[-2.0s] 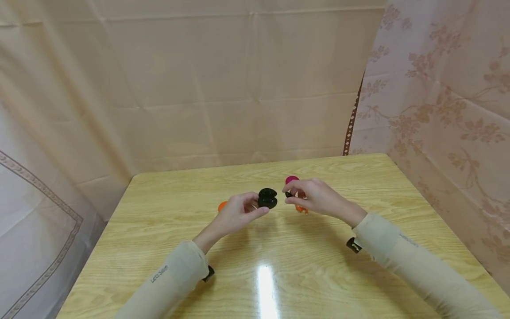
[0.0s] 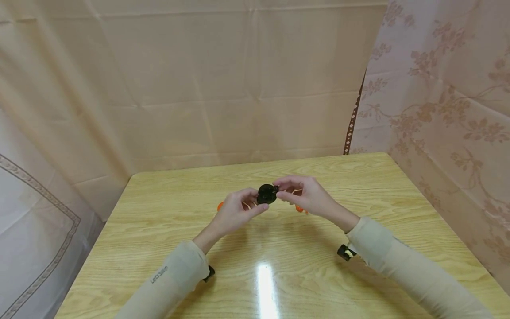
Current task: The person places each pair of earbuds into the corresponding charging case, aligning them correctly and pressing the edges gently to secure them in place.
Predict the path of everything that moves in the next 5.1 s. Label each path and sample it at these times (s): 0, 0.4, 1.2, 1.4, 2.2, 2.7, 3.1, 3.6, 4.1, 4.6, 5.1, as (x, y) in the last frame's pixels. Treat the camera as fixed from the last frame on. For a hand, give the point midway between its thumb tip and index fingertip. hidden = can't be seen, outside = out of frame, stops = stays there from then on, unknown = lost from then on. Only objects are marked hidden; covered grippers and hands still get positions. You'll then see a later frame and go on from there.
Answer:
right hand: (276, 191) (275, 192) (275, 195) (276, 195) (276, 196) (276, 197) (276, 197) (282, 190) (295, 194) (299, 200) (299, 203)

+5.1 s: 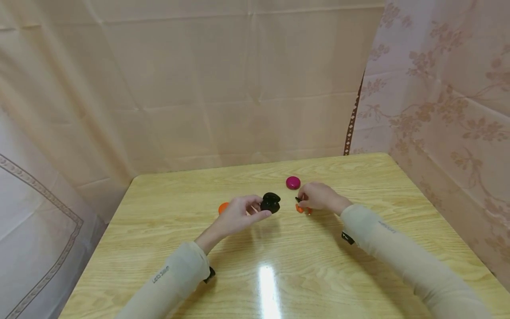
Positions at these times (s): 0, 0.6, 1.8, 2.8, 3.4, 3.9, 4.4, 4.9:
black earbud: (300, 199) (298, 200) (289, 196) (285, 188) (279, 193) (276, 197) (275, 200) (274, 202)
right hand: (299, 204) (299, 203) (292, 198) (286, 190) (281, 195) (278, 199) (277, 203) (277, 205)

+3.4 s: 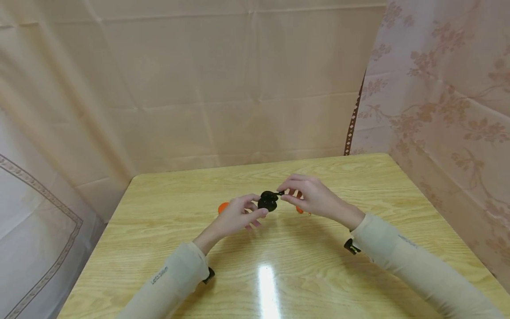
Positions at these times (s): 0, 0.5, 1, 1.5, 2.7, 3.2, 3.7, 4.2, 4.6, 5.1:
right hand: (281, 196) (278, 199) (277, 203) (277, 205) (276, 207) (274, 206) (273, 207) (271, 207) (272, 207) (276, 194)

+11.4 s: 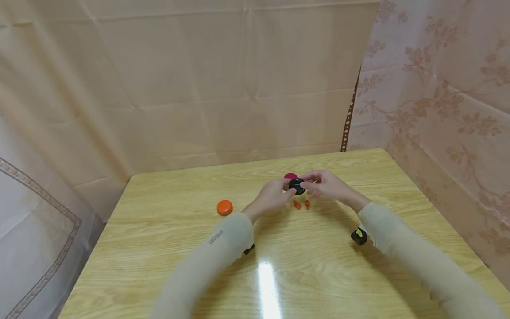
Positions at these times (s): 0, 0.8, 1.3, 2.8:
left hand: (297, 188) (304, 182) (303, 183) (302, 179)
right hand: (301, 182) (310, 179) stops

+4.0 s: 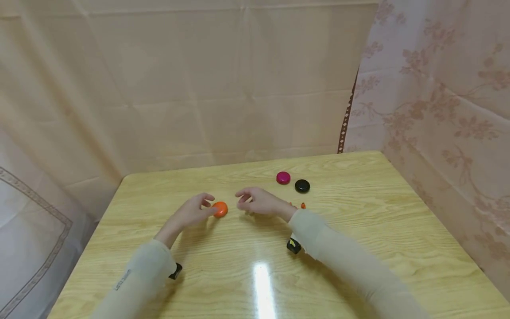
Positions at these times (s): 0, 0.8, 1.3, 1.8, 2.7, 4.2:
orange earbud charging case: (220, 209) (222, 211) (222, 211) (222, 212) (226, 207) (258, 194)
left hand: (218, 204) (220, 212) (219, 214) (219, 214) (225, 208) (257, 198)
right hand: (238, 201) (225, 210) (226, 214) (225, 214) (228, 208) (262, 192)

